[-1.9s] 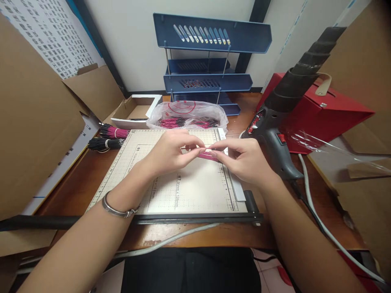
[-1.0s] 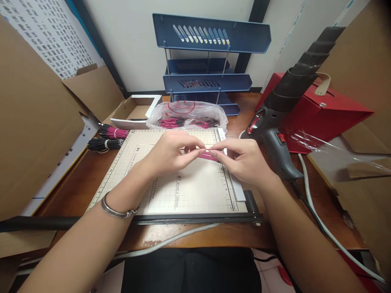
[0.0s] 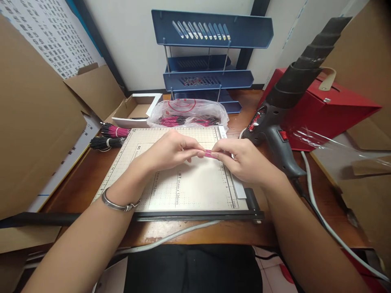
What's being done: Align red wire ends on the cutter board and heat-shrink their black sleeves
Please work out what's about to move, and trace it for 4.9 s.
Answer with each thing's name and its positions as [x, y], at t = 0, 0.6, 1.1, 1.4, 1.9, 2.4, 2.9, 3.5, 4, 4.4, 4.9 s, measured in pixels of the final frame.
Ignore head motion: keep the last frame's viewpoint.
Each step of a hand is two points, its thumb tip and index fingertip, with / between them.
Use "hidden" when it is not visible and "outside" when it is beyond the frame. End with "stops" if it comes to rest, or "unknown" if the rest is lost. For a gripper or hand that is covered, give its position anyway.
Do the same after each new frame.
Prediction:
bunch of red wires with black sleeves: [209, 154] [209, 154] [208, 154] [209, 153] [208, 153] [211, 154] [209, 154] [213, 159] [219, 163] [220, 163] [222, 163]
left hand: [202, 154]/[206, 157] [204, 157]/[210, 157] [201, 160]/[205, 156] [198, 148]/[196, 148] [197, 152]/[197, 155] [204, 155]/[204, 152] [209, 159]/[208, 152] [217, 160]/[213, 158] [229, 182]/[218, 159] [226, 175]/[218, 154] [226, 170]/[219, 148]
right hand: [214, 154]/[214, 160] [216, 155]/[214, 161] [219, 157]/[220, 163] [221, 152]/[222, 158] [219, 163]/[219, 164] [227, 160]/[226, 163] [227, 153]/[224, 152] [226, 156]/[222, 157] [228, 157]/[225, 161] [227, 155]/[223, 156] [231, 152]/[228, 152]

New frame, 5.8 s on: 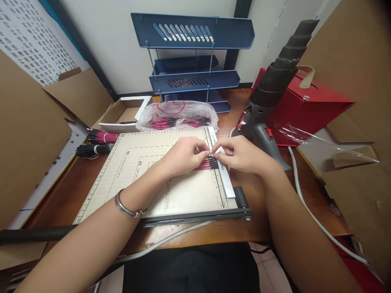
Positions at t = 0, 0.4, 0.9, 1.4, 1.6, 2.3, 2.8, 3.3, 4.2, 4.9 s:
left hand: [208, 153]/[208, 157] [204, 156]/[208, 159] [204, 159]/[209, 159] [204, 159]/[208, 160] [204, 159]/[208, 160] [207, 160]/[207, 161] [202, 160]/[204, 160] [184, 161]/[185, 164] [230, 198]/[209, 162] [228, 207]/[210, 162]

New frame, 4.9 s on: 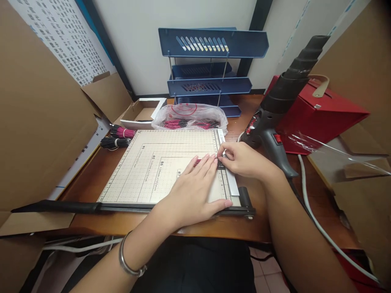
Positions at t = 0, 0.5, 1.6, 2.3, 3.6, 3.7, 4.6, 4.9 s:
left hand: [232, 203]/[218, 160] [206, 193]/[191, 157] [233, 209]/[212, 158] [233, 206]/[213, 159] [221, 186]/[214, 161] [221, 186]/[214, 161] [226, 190]/[215, 161] [226, 190]/[215, 161]

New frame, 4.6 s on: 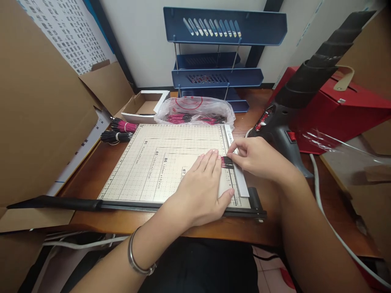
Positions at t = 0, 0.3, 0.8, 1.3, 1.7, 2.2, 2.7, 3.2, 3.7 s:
bunch of red wires with black sleeves: [223, 162] [223, 163] [215, 160] stops
right hand: [232, 156]/[229, 158] [232, 156]/[230, 160] [232, 149]/[231, 152] [230, 164]/[229, 157] [232, 155]/[229, 154] [231, 156]/[231, 160] [232, 161]/[232, 164] [232, 161]/[233, 165] [232, 155]/[229, 158]

